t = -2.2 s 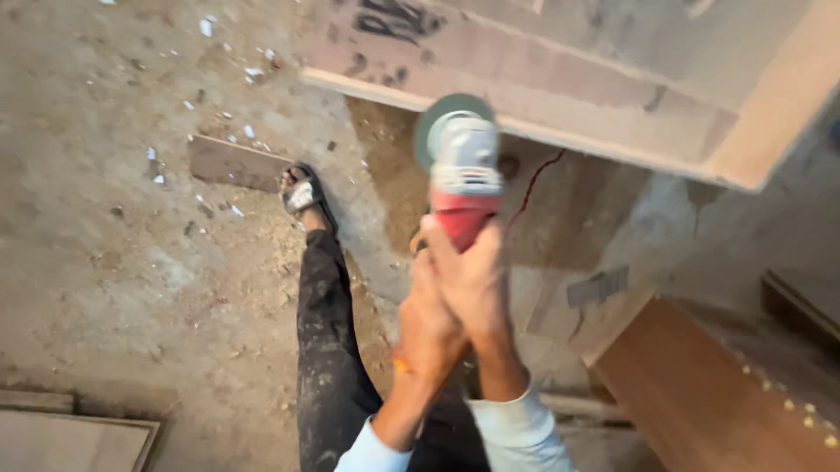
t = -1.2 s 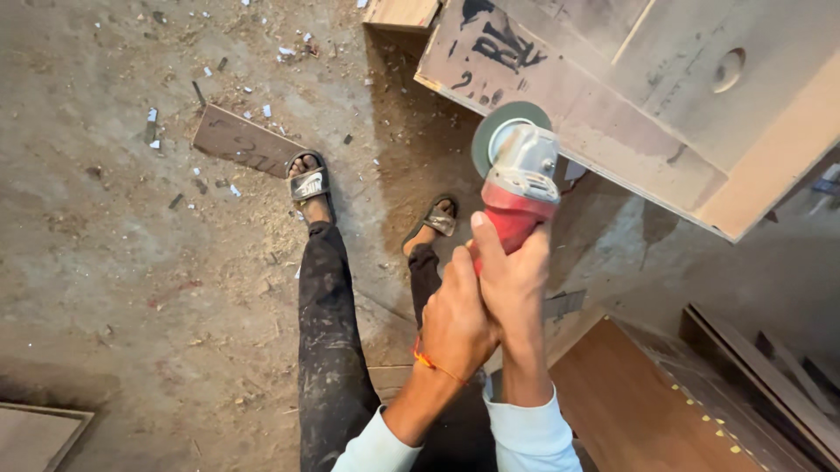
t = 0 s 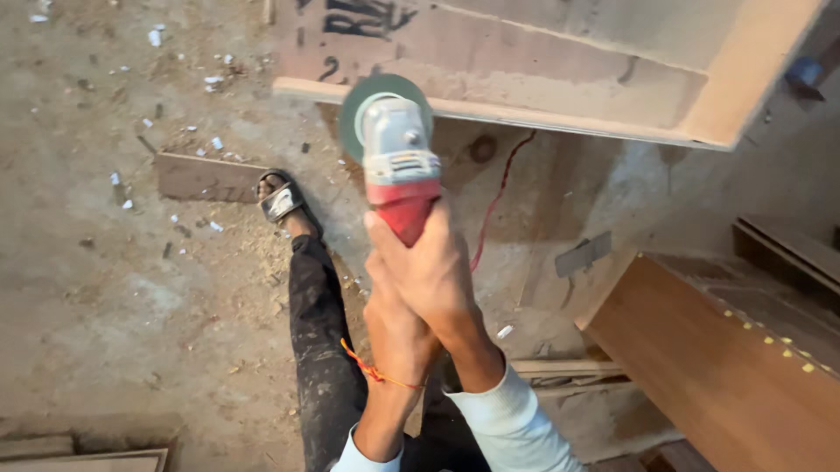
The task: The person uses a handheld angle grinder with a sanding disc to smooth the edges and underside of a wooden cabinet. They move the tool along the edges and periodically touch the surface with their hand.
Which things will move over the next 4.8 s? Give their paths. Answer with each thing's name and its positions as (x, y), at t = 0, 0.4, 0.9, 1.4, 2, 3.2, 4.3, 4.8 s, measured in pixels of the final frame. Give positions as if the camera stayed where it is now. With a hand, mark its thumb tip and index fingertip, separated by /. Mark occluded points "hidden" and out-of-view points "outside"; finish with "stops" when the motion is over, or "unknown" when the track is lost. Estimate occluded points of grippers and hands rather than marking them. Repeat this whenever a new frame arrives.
red angle grinder with sanding disc: (403, 194) (530, 195) (613, 194) (678, 271) (650, 279) (623, 278) (379, 162) (294, 137)
left hand: (451, 280)/(396, 244) (549, 276)/(501, 241) (608, 278)/(572, 232) (569, 335)/(590, 282) (533, 272)/(559, 255) (553, 95)/(564, 32) (336, 194)/(338, 181) (290, 178)/(281, 146)
right hand: (372, 217)/(416, 196) (499, 208)/(530, 213) (583, 204)/(599, 209) (685, 274)/(666, 249) (648, 290)/(644, 265) (626, 282)/(627, 261) (332, 172)/(345, 157) (242, 135)/(262, 128)

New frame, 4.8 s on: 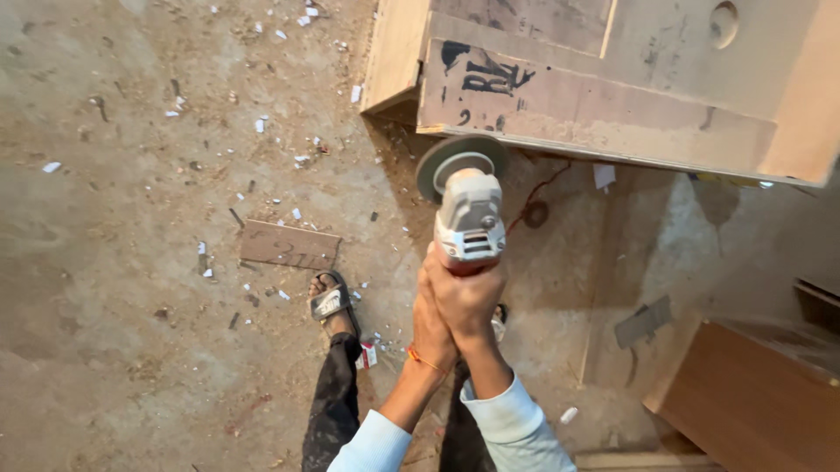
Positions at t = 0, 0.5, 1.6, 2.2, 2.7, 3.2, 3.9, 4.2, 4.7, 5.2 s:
red angle grinder with sanding disc: (469, 244) (513, 210) (600, 218) (624, 220) (704, 213) (768, 232) (722, 291) (719, 286) (735, 291) (755, 260)
left hand: (455, 286)/(439, 253) (486, 262)/(479, 241) (566, 255)/(553, 241) (623, 274)/(598, 239) (690, 253)/(665, 226) (726, 270)/(722, 235) (778, 165)/(772, 156) (766, 167)/(757, 156) (747, 51)/(721, 45) (722, 80)/(694, 73)
right hand: (431, 247)/(448, 239) (475, 210)/(493, 215) (572, 210)/(588, 205) (609, 213)/(632, 210) (689, 204)/(701, 206) (743, 225)/(749, 227) (706, 285)/(716, 278) (704, 278)/(717, 272) (721, 279)/(744, 277) (740, 252)/(757, 244)

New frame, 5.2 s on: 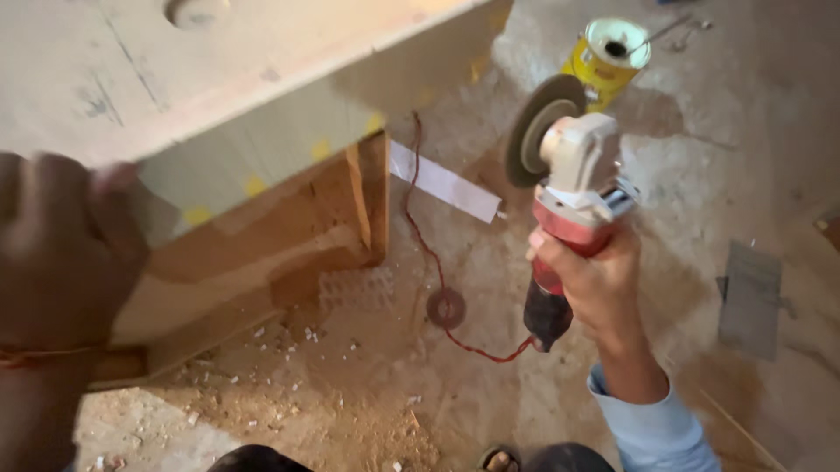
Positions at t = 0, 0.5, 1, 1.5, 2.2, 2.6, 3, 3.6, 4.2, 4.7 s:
red angle grinder with sanding disc: (574, 223) (532, 176) (552, 163) (521, 186) (602, 142) (613, 250) (591, 326) (552, 289) (519, 258) (513, 259)
left hand: (102, 190)/(80, 216) (134, 234)/(105, 271) (157, 229)/(115, 277) (156, 242)/(125, 289) (139, 250)/(108, 300) (122, 204)/(108, 243) (77, 173)/(71, 166) (194, 309)/(162, 279) (442, 356)/(439, 334) (428, 337)/(428, 329)
right hand: (538, 236)/(551, 202) (499, 197)/(515, 162) (522, 186)/(538, 159) (494, 211)/(509, 180) (567, 161)/(583, 136) (579, 264)/(595, 217) (567, 334)/(574, 288) (535, 271)/(536, 246) (542, 228)/(515, 222) (529, 234)/(506, 233)

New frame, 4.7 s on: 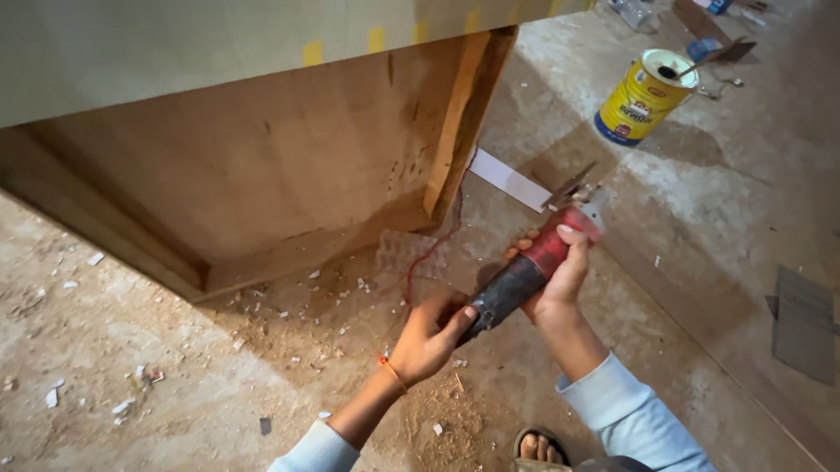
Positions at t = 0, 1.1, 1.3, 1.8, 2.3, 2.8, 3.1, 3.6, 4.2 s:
red angle grinder with sanding disc: (549, 249) (482, 220) (478, 217) (570, 205) (582, 180) (306, 188) (181, 263) (156, 271) (144, 253)
left hand: (469, 311)/(466, 309) (424, 297)/(431, 298) (423, 292)/(428, 293) (476, 290)/(480, 290) (517, 307)/(518, 306) (399, 237)/(318, 262) (269, 270)/(210, 320) (204, 275)/(180, 316) (198, 253)/(179, 288)
right hand: (564, 228)/(541, 230) (487, 203)/(482, 198) (474, 204)/(476, 188) (556, 196)/(556, 178) (551, 164)/(555, 147) (285, 233)/(311, 215) (142, 303)/(180, 254) (114, 307)/(157, 271) (89, 274)/(128, 258)

